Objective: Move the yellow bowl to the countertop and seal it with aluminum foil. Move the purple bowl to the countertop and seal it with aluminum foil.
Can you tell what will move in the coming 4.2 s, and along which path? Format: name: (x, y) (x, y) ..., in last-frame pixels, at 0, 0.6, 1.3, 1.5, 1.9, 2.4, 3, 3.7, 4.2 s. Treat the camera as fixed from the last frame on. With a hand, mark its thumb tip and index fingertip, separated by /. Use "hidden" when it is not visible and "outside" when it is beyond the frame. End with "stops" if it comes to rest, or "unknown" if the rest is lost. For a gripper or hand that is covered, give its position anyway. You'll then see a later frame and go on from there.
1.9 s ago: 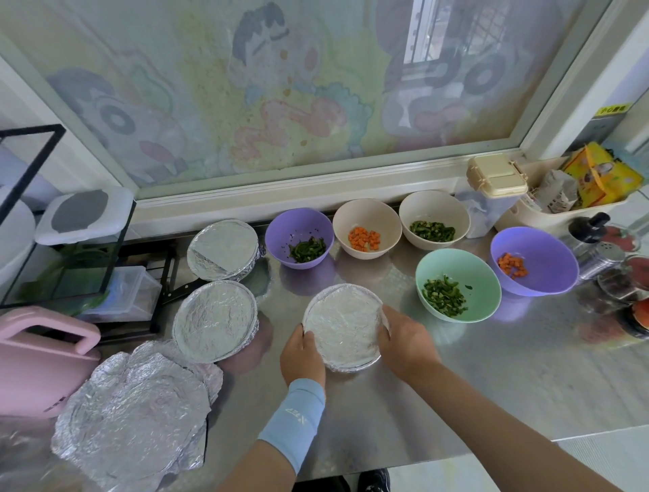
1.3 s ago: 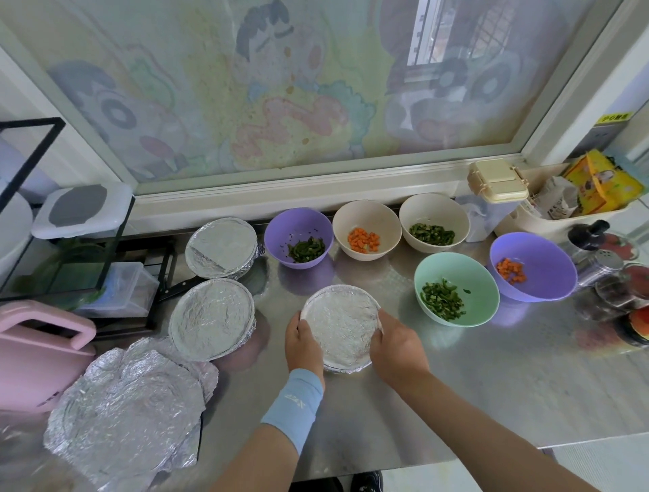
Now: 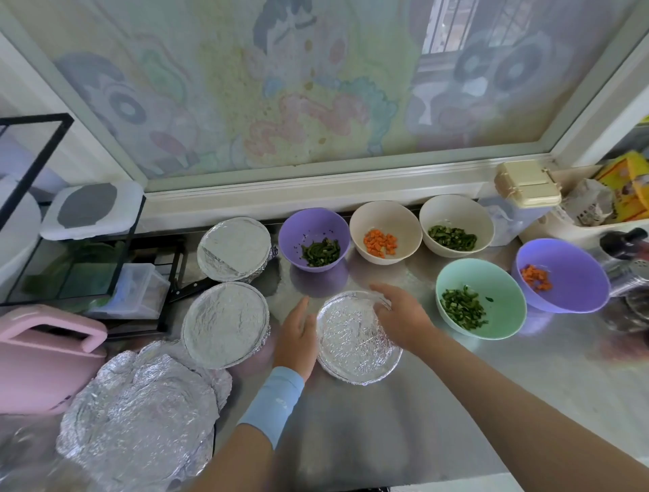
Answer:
foil-covered yellow bowl: (358, 338) (349, 346) (349, 346) (349, 346) (349, 346) (349, 346) (349, 346) (350, 342) (324, 301)
purple bowl of chopped greens: (314, 239) (314, 239) (318, 241) (315, 245) (325, 240) (414, 332) (416, 378) (432, 383) (432, 383)
left hand: (311, 316)/(306, 297) (307, 315)/(298, 291) (291, 246)/(284, 220) (289, 241)/(279, 213) (289, 218)/(286, 206) (406, 318)/(393, 342) (430, 402)/(406, 414) (307, 345)/(294, 346) (288, 297)/(287, 300)
right hand: (378, 303)/(372, 283) (382, 319)/(385, 292) (336, 254)/(344, 266) (338, 261)/(335, 264) (365, 237)/(360, 242) (453, 303)/(450, 314) (453, 386)/(453, 345) (393, 327)/(390, 314) (367, 295)/(353, 291)

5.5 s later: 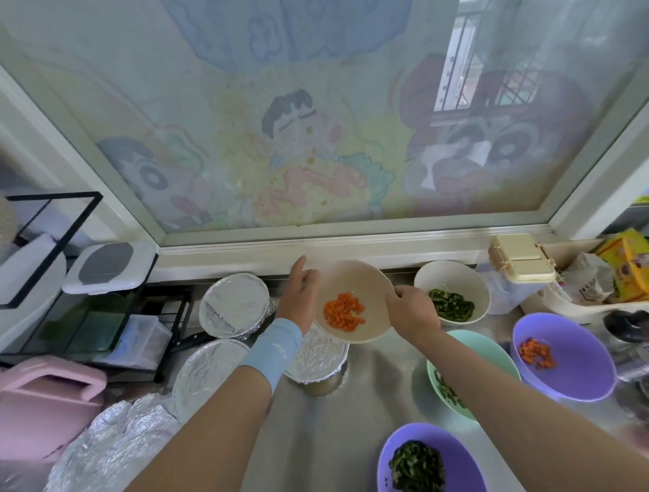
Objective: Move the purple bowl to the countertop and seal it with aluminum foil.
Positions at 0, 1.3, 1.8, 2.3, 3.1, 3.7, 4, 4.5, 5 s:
foil-covered yellow bowl: (319, 357) (310, 341) (314, 307) (313, 300) (306, 301) stops
beige bowl of diced carrots: (352, 301) (314, 450) (314, 450) (314, 450) (314, 450) (314, 451) (333, 415) (375, 344) (387, 322)
left hand: (315, 271)/(308, 255) (283, 353)/(278, 350) (279, 305)/(279, 309) (289, 310)/(289, 313) (296, 325)/(301, 326) (297, 376)/(299, 387) (303, 391)/(294, 378) (350, 355)/(348, 355) (372, 395)/(379, 395)
right hand: (391, 295)/(391, 312) (347, 335)/(349, 316) (355, 321)/(350, 326) (346, 316)/(338, 302) (335, 319)/(329, 322) (323, 415)/(322, 399) (363, 378)/(353, 376) (390, 353)/(396, 323) (391, 373)/(379, 373)

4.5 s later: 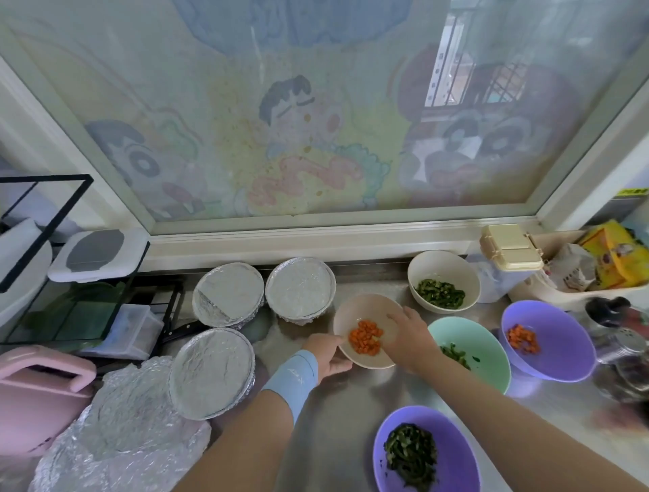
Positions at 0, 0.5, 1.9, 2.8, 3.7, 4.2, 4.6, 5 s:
beige bowl of diced carrots: (369, 332) (380, 311) stops
crinkled aluminum foil sheet: (124, 421) (124, 421) (141, 438) (147, 378) (329, 384) (338, 399) (324, 406) (329, 370)
left hand: (346, 341)/(343, 342) (368, 380)/(374, 379) (105, 437)/(128, 399) (29, 414)/(25, 388) (280, 365)/(281, 377) (303, 404)/(293, 385) (274, 408)/(266, 419) (267, 404)/(268, 399)
right hand: (385, 339)/(391, 311) (387, 358)/(375, 358) (149, 428)/(147, 398) (130, 388)/(133, 399) (353, 375)/(354, 375) (372, 394)/(375, 388) (361, 396)/(370, 401) (374, 383)/(370, 374)

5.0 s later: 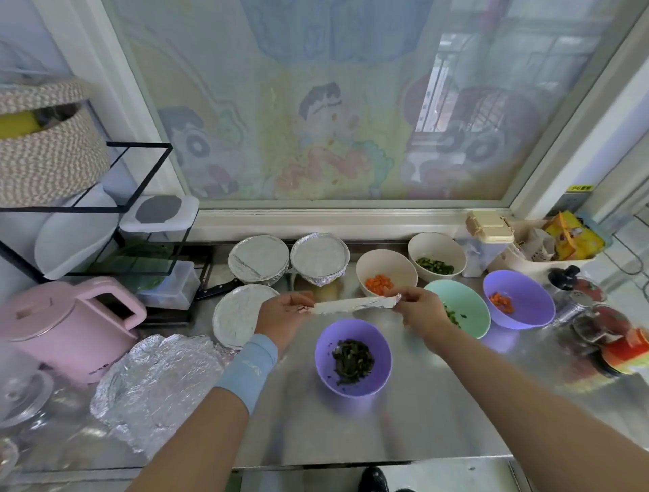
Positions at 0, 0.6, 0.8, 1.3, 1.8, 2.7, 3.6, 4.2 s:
purple bowl of chopped greens: (353, 358) (353, 358) (353, 358) (353, 358) (364, 334) (362, 329) (362, 326) (357, 333)
crinkled aluminum foil sheet: (351, 304) (353, 341) (357, 363) (360, 366) (355, 358) (355, 356) (355, 356) (352, 364)
left hand: (308, 317)/(312, 309) (311, 319)/(308, 318) (315, 371)/(316, 366) (338, 343)/(349, 323) (321, 339)/(327, 317) (349, 345)/(343, 318) (345, 332)/(343, 315) (333, 341)/(332, 322)
right hand: (390, 304)/(387, 297) (389, 340)/(390, 323) (393, 344)/(387, 339) (385, 337)/(381, 328) (383, 322)/(383, 329) (372, 338)/(377, 321) (370, 336)/(383, 313) (368, 339)/(371, 321)

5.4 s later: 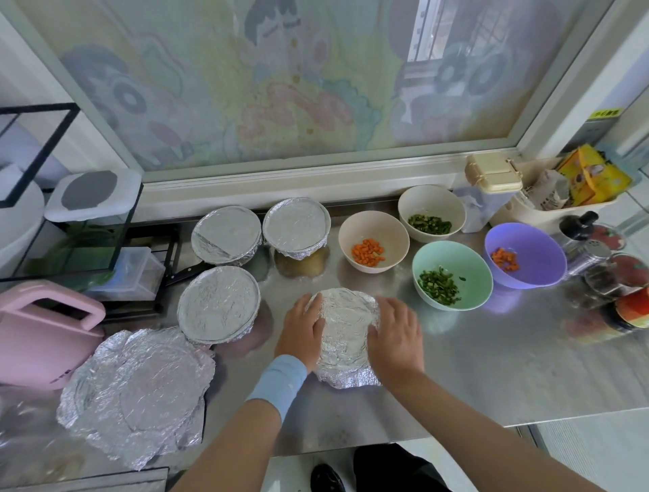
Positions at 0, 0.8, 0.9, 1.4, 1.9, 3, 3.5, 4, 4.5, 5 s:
purple bowl of chopped greens: (346, 335) (348, 345) (349, 345) (354, 339) (355, 339) (351, 326) (351, 329) (353, 330) (355, 331) (361, 331)
crinkled aluminum foil sheet: (346, 336) (348, 345) (349, 345) (354, 339) (355, 339) (351, 326) (351, 329) (353, 330) (355, 331) (361, 331)
left hand: (318, 316)/(319, 293) (345, 304)/(349, 289) (343, 303)/(348, 289) (334, 307)/(333, 292) (328, 318)/(335, 289) (337, 284)/(341, 272) (341, 282)/(345, 279) (342, 282)/(349, 279) (339, 284)/(347, 282) (331, 288)/(342, 285)
right hand: (374, 325)/(381, 297) (361, 326)/(360, 297) (360, 325)/(358, 295) (372, 311)/(371, 294) (380, 325)/(384, 298) (360, 289)/(354, 275) (355, 283)/(348, 278) (352, 284)/(351, 280) (353, 284)/(351, 282) (354, 285)/(351, 286)

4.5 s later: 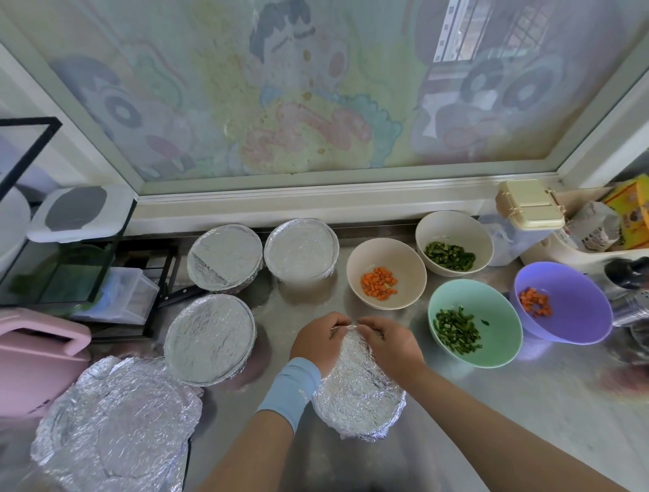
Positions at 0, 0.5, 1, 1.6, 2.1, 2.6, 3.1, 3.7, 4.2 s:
purple bowl of chopped greens: (357, 383) (364, 384) (364, 387) (368, 388) (369, 390) (369, 387) (368, 389) (356, 391) (346, 383)
crinkled aluminum foil sheet: (357, 383) (364, 384) (364, 387) (368, 388) (369, 390) (369, 387) (368, 389) (356, 391) (346, 383)
left hand: (343, 326)/(352, 323) (333, 330)/(347, 326) (349, 327)/(355, 326) (356, 331)/(363, 328) (347, 335)/(360, 328) (340, 332)/(349, 331) (353, 328)/(360, 329) (333, 332)/(340, 332) (327, 334)/(337, 323)
right hand: (359, 327)/(356, 323) (360, 328)/(357, 328) (364, 335)/(361, 331) (369, 335)/(366, 332) (372, 336)/(371, 337) (374, 333)/(374, 324) (372, 333)/(369, 336) (353, 333)/(348, 327) (352, 335)/(344, 325)

